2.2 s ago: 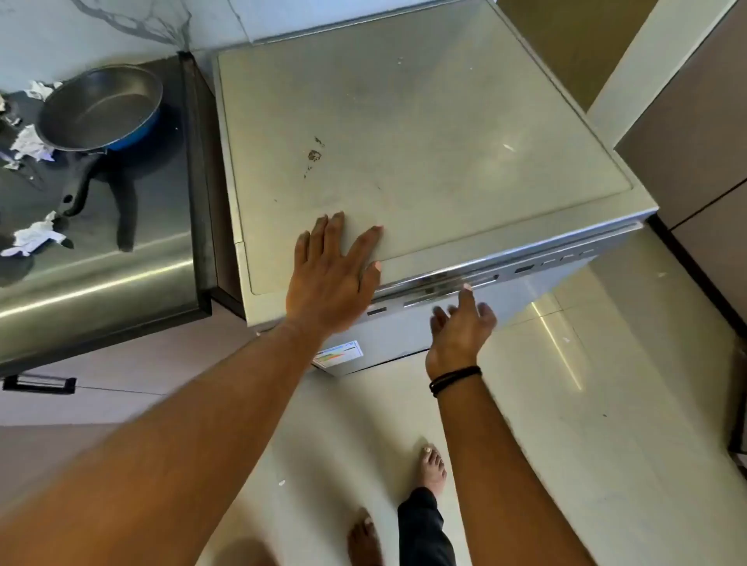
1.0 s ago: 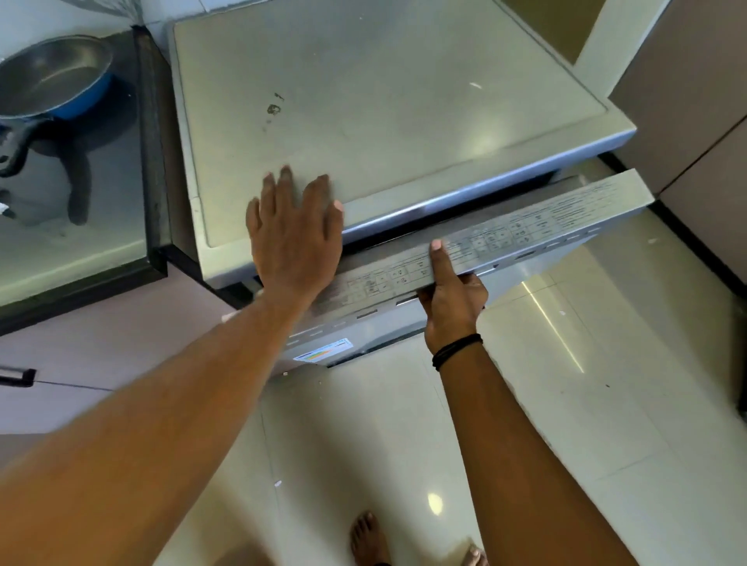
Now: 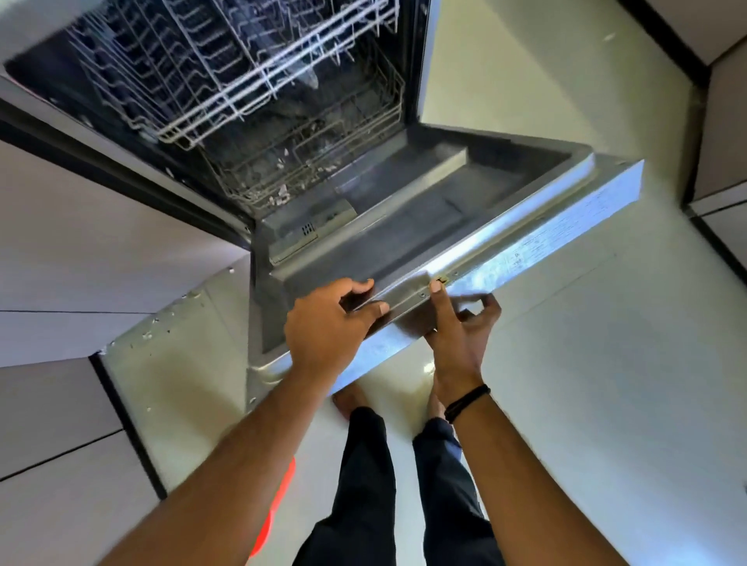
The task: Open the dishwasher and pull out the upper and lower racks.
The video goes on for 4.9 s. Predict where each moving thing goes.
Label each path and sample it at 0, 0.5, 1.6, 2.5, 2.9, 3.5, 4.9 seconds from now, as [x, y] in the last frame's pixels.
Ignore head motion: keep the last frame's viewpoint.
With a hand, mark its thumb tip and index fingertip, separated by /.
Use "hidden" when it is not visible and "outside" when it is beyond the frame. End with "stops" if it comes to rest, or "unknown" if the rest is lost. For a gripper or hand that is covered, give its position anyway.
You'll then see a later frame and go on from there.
silver dishwasher door: [420, 233] [422, 264] [398, 286] [389, 273] stops
lower wire rack with straight tines: [298, 128] [298, 128] [298, 128] [298, 128] [298, 128] [295, 131] [308, 157]
left hand: [385, 300]/[371, 283] [423, 361]/[411, 346] [420, 388]/[427, 369] [423, 371]/[426, 358] [367, 268]/[363, 257] [279, 210]/[258, 185] [294, 250]/[293, 243]
right hand: [431, 283]/[463, 289] [461, 346]/[512, 321] [456, 376]/[473, 342] [451, 356]/[462, 342] [390, 265]/[394, 254] [320, 172]/[317, 134] [360, 201]/[349, 194]

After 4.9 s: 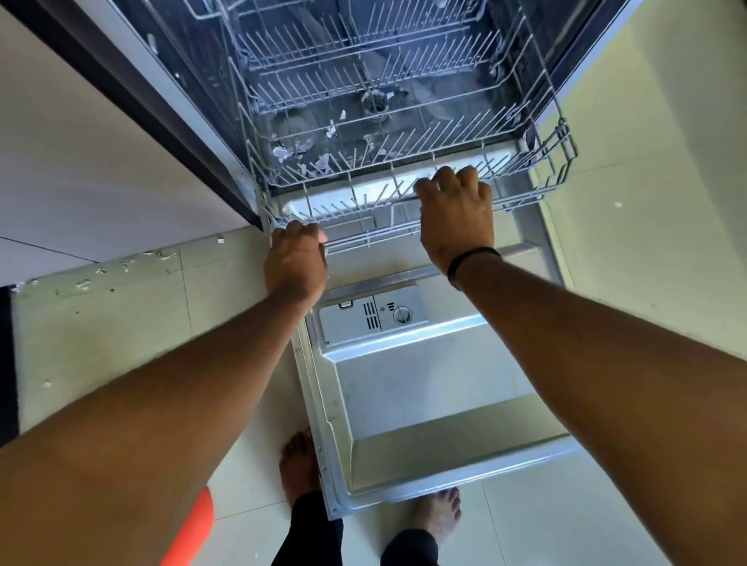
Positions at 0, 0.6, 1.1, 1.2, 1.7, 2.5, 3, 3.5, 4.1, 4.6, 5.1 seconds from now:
lower wire rack with straight tines: [391, 111] [400, 145] [407, 181] [409, 187] [415, 210] [422, 260] stops
upper wire rack with spray arm: outside outside outside outside outside outside outside outside outside outside [416, 8]
left hand: [315, 245]/[317, 235] [329, 302]/[332, 297] [342, 348]/[348, 344] [344, 357]/[349, 354] [351, 390]/[357, 383] [292, 138]/[265, 124] outside outside/[209, 4] [260, 6]/[266, 25] outside outside
right hand: [445, 207]/[430, 191] [462, 264]/[443, 254] [469, 322]/[457, 314] [471, 333]/[460, 325] [473, 372]/[465, 357] [397, 125]/[410, 75] outside [338, 10]/[369, 2] [383, 165]/[422, 166] [369, 169]/[425, 190] [432, 128]/[464, 174]

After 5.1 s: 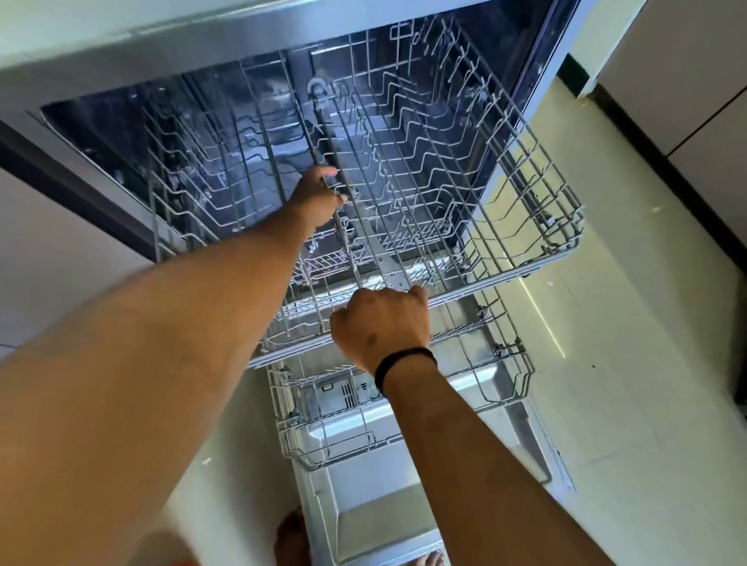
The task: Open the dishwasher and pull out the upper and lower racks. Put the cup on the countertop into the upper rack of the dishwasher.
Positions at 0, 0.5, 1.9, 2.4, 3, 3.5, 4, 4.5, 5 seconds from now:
upper wire rack with spray arm: [356, 193] [362, 223] [396, 301] [417, 330] stops
left hand: [345, 197]/[334, 173] [356, 229]/[344, 202] [352, 452]/[340, 401] outside outside outside outside outside outside
right hand: [344, 301]/[363, 323] [362, 345]/[373, 359] [400, 558]/[417, 558] outside outside outside outside outside outside

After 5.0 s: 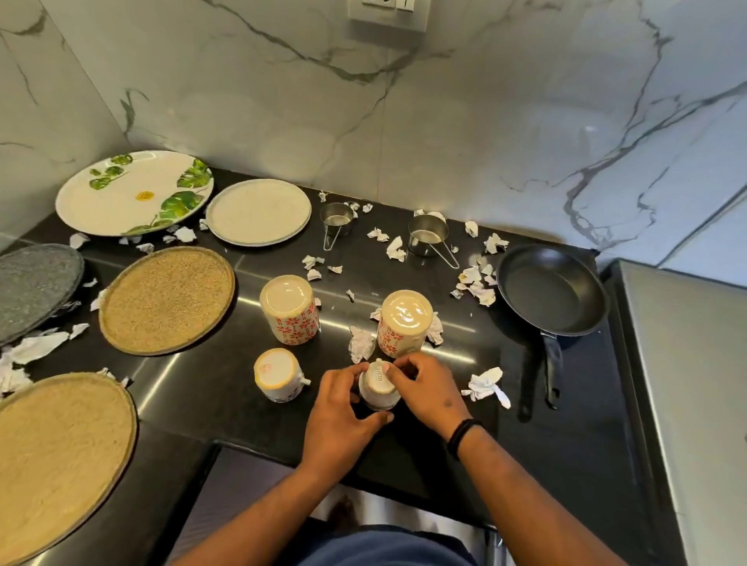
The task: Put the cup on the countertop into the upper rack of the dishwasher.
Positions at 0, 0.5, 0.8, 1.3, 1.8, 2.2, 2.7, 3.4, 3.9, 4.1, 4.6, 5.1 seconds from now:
small white cup with narrow foot: [379, 385] [424, 406] [550, 455] outside outside outside outside outside outside stops
left hand: [391, 417]/[370, 365] [439, 437]/[419, 388] [567, 495]/[549, 440] outside outside outside outside outside outside outside outside [392, 369]/[398, 350]
right hand: [386, 365]/[391, 366] [436, 390]/[436, 390] [541, 458]/[551, 438] outside outside outside outside outside outside outside outside [512, 390]/[525, 373]

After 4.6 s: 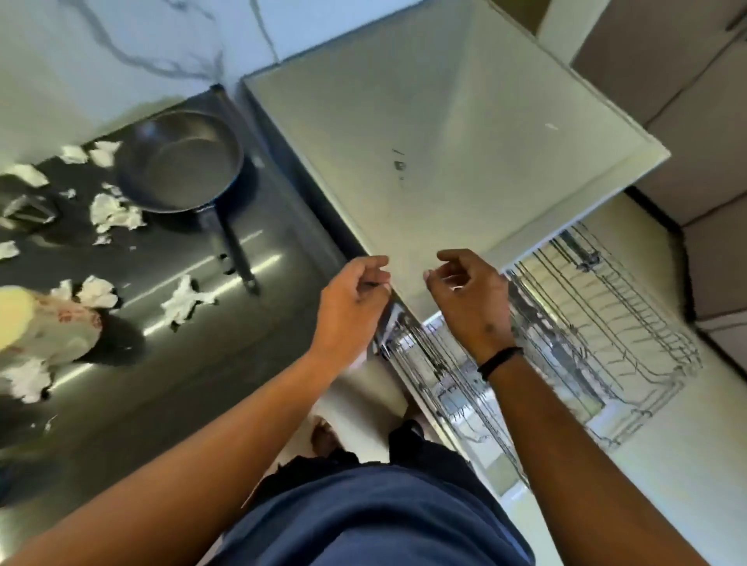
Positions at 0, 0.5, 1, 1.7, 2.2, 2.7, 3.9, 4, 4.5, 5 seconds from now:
small white cup with yellow-rimmed base: outside outside outside outside [151, 342] [479, 311] [525, 344] [525, 342] [517, 351] [526, 349]
left hand: [381, 292]/[390, 263] [22, 390]/[2, 370] outside outside [180, 361]/[117, 349] [478, 338]/[471, 300] [517, 345]/[521, 341] [518, 345]/[521, 339] [506, 356]/[510, 342] [497, 336]/[497, 320]
right hand: [428, 273]/[437, 256] [151, 300]/[159, 273] outside outside [134, 386]/[152, 325] [458, 314]/[494, 299] [522, 342]/[530, 343] [521, 339]/[531, 340] [526, 355]/[530, 346] [538, 353]/[534, 340]

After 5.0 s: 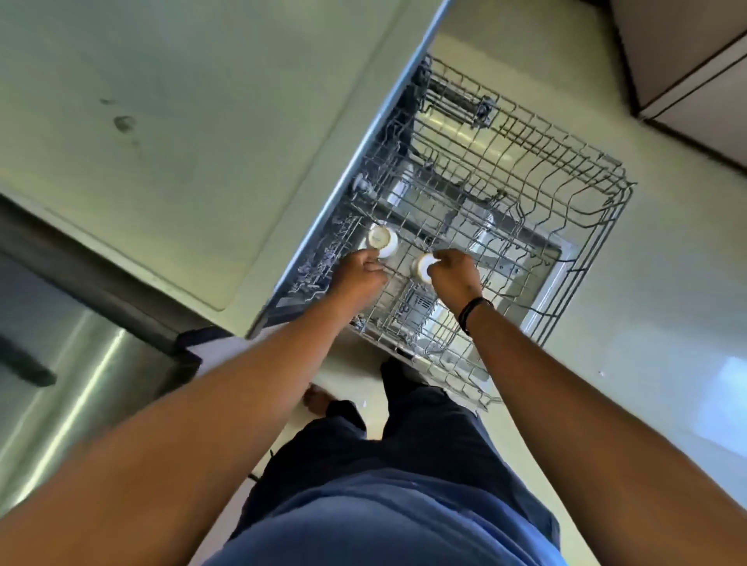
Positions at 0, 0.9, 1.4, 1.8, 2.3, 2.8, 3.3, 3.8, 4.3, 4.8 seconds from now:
cream mug with red flowers: outside outside outside outside outside outside [31, 327] [386, 197] [447, 181] [406, 197]
left hand: [382, 276]/[380, 252] outside outside outside outside outside [54, 367]/outside [399, 243]/[346, 154] [407, 191]/[413, 106] [395, 180]/[406, 101]
right hand: [435, 272]/[432, 254] outside outside outside outside outside outside/[3, 306] [396, 188]/[403, 178] [464, 164]/[472, 173] [406, 175]/[427, 197]

